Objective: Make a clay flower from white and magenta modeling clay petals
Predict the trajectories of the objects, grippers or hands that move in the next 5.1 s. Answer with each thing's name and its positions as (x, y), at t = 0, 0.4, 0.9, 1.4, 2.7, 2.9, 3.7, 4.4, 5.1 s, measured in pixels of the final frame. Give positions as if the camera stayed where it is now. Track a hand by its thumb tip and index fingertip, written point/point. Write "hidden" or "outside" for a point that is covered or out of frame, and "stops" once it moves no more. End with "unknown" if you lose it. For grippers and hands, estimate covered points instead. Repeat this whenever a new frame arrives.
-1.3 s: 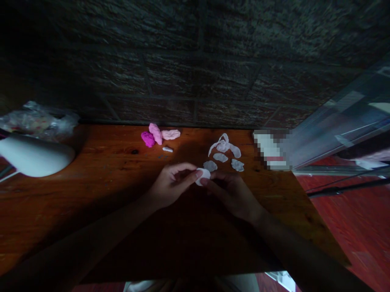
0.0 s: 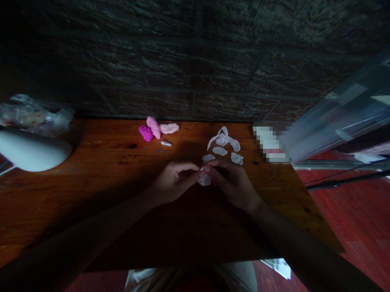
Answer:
white clay petal: (205, 178) (204, 179) (202, 176) (202, 168) (205, 165) (219, 161) (224, 169) (224, 166) (225, 165)
left hand: (205, 174)/(204, 181) (203, 173)/(203, 179) (204, 173)/(203, 177) (206, 176)/(203, 169) (207, 172)/(204, 166) (204, 168)/(201, 158) (196, 168)/(201, 167) (178, 154)/(181, 148) (172, 150)/(178, 150)
right hand: (204, 169)/(200, 172) (203, 171)/(200, 171) (205, 170)/(202, 169) (204, 172)/(201, 166) (204, 168)/(201, 170) (218, 165)/(215, 161) (230, 175)/(225, 172) (225, 178)/(218, 170) (224, 180)/(217, 168)

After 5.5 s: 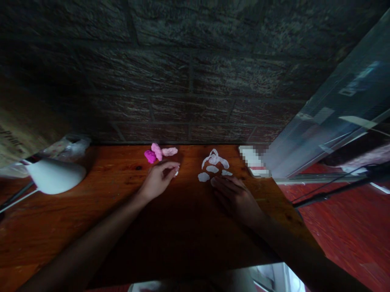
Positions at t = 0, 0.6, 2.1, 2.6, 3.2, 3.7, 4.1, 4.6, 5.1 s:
white clay petal: (214, 181) (216, 180) (221, 172) (221, 172) (221, 172) hidden hidden hidden hidden
small white clay piece: (176, 173) (181, 170) hidden (186, 177) (188, 179) (188, 183) (189, 175) (192, 177) (192, 177)
left hand: (177, 168)/(180, 166) (184, 175)/(183, 171) (194, 192)/(199, 182) (184, 180)/(191, 176) (190, 182)/(192, 185) (194, 186)/(195, 189) (192, 178)/(188, 175) (194, 183)/(189, 180) (196, 188)/(191, 179)
right hand: (217, 192)/(210, 183) (217, 193)/(210, 185) (190, 182)/(187, 197) (195, 177)/(185, 178) (192, 180)/(194, 182) (191, 182)/(190, 179) (193, 178)/(191, 181) (192, 177)/(189, 183) (191, 181)/(191, 187)

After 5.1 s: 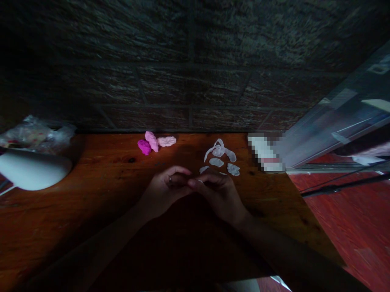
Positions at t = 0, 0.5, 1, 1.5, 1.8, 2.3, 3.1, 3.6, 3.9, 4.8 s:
small white clay piece: (190, 174) (190, 173) (190, 173) (188, 177) (187, 179) (188, 181) (188, 185) (188, 179) (190, 177) (242, 181)
left hand: (196, 187)/(190, 175) (196, 186)/(191, 176) (190, 180)/(188, 173) (190, 179)/(190, 176) (189, 177)/(189, 179) (190, 177)/(191, 180) (189, 176)/(190, 184) (193, 179)/(189, 190) (195, 181)/(190, 191) (201, 194)/(198, 193)
right hand: (189, 180)/(189, 187) (189, 181)/(190, 177) (189, 179)/(189, 172) (186, 184)/(186, 182) (187, 181)/(185, 182) (186, 183)/(185, 184) (190, 178)/(188, 180) (190, 178)/(187, 180) (191, 175)/(189, 181) (242, 179)/(243, 179)

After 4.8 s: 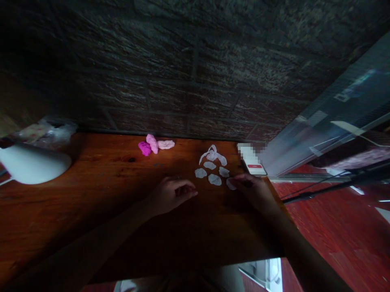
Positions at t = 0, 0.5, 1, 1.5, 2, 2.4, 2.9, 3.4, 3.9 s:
magenta clay: (144, 148) (144, 148) (144, 148) (144, 148) (147, 150) (146, 150) (149, 155) (156, 171) (170, 183)
pink clay lump: (152, 144) (152, 144) (152, 144) (152, 144) (152, 144) (152, 144) (135, 144) (141, 148) (141, 148)
left hand: (196, 193)/(193, 192) (195, 192)/(193, 193) (194, 191)/(192, 193) (194, 191)/(192, 194) (161, 155)/(159, 145) (154, 153)/(147, 140) (147, 144)/(153, 150) (161, 144)/(156, 171) (172, 158)/(186, 180)
right hand: (231, 181)/(232, 182) (232, 183)/(231, 183) (236, 193)/(227, 187) (233, 194)/(224, 188) (233, 194)/(224, 186) (234, 194)/(225, 186) (197, 172)/(192, 171) (187, 175)/(182, 178) (183, 181)/(180, 179)

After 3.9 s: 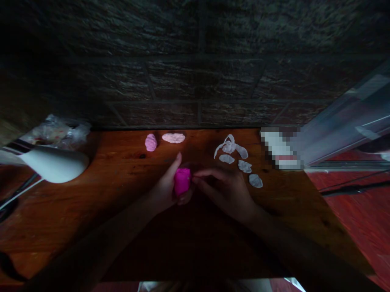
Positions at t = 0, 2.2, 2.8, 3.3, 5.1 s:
magenta clay: (182, 181) (201, 185) (205, 186) (196, 189) (196, 180)
left hand: (181, 153)/(199, 178) (193, 164)/(195, 194) (202, 176)/(196, 195) (202, 185)/(191, 197) (201, 181)/(196, 186)
right hand: (196, 180)/(192, 179) (192, 181)/(195, 180) (195, 188)/(197, 200) (196, 182)/(207, 199) (200, 172)/(210, 190)

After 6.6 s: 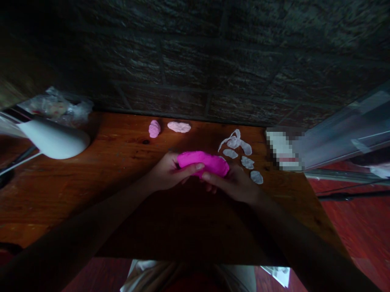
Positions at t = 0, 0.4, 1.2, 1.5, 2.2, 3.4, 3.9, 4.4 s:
magenta clay: (204, 164) (202, 167) (198, 173) (198, 177) (201, 171) (205, 166) (206, 160) (206, 159)
left hand: (204, 167)/(190, 179) (191, 157)/(182, 178) (200, 161)/(187, 173) (198, 164)/(194, 173) (203, 165)/(189, 181) (205, 170)/(200, 176) (211, 173)/(204, 184) (207, 167)/(192, 182)
right hand: (200, 176)/(201, 183) (197, 177)/(204, 191) (203, 167)/(210, 181) (204, 167)/(211, 180) (205, 164)/(215, 179) (206, 159)/(209, 176) (208, 157)/(213, 174) (204, 160)/(204, 166)

